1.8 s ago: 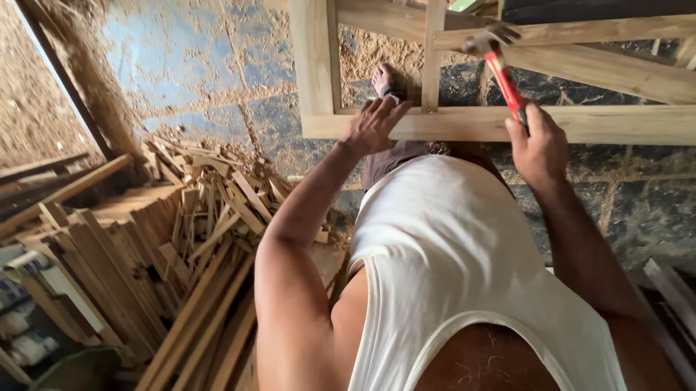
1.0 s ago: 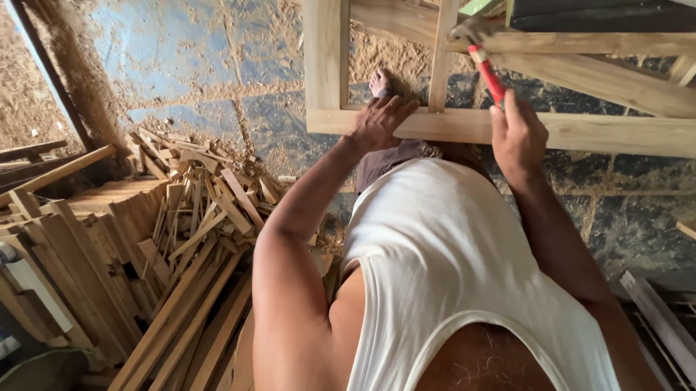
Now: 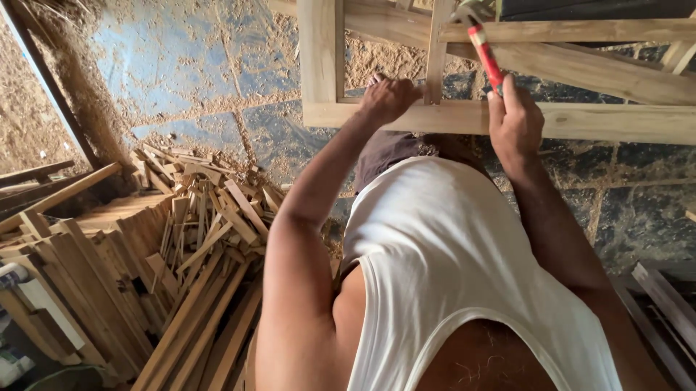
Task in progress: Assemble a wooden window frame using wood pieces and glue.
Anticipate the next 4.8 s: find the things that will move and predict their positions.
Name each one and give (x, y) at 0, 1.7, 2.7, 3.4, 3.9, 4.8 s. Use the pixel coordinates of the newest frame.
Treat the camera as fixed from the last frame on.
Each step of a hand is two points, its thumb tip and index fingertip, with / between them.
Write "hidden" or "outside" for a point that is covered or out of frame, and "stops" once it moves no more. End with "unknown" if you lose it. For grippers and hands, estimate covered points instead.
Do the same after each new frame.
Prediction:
claw hammer with red handle: (485, 52) (481, 53) (477, 52) (481, 51) (586, 92) outside
left hand: (420, 95)/(408, 94) (420, 78)/(446, 65) (447, 67)/(433, 80) (418, 64)/(431, 64) (456, 61)/(435, 43) outside
right hand: (490, 96)/(504, 75) (495, 94)/(509, 72) (496, 92)/(509, 71) (503, 90)/(508, 75) (583, 132)/(590, 123) outside

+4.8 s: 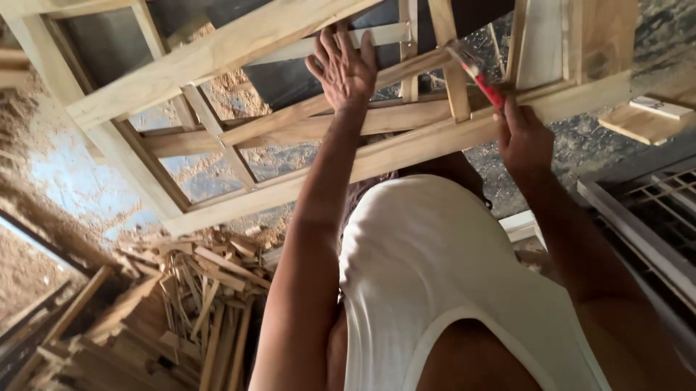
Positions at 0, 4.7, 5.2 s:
left hand: (367, 32)/(338, 15) (232, 192)/(240, 192) (226, 193)/(238, 189)

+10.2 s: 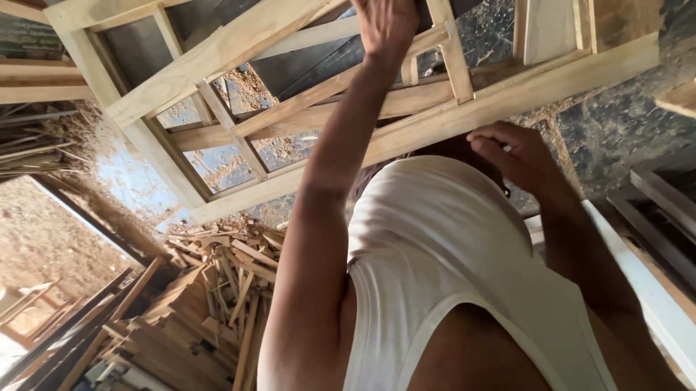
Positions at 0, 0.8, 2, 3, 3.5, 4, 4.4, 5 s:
right hand: (476, 146)/(471, 139) (487, 120)/(487, 117) (510, 122)/(508, 120) (473, 111)/(480, 104) unknown

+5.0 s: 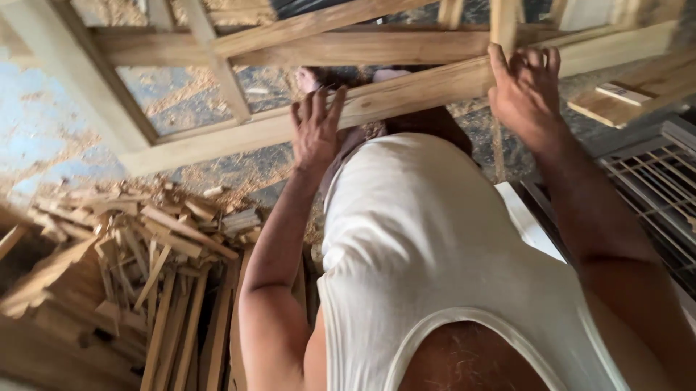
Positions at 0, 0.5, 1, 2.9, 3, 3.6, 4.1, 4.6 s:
claw hammer with red handle: hidden hidden hidden hidden hidden (547, 96) (538, 90) (527, 94)
left hand: (361, 129)/(341, 86) (349, 130)/(345, 85) (355, 131)/(345, 84) (345, 100)/(353, 96) (346, 102)/(351, 98) (335, 105)/(351, 105) stops
right hand: (531, 67)/(531, 55) (520, 57)/(519, 58) (536, 56)/(540, 48) unknown

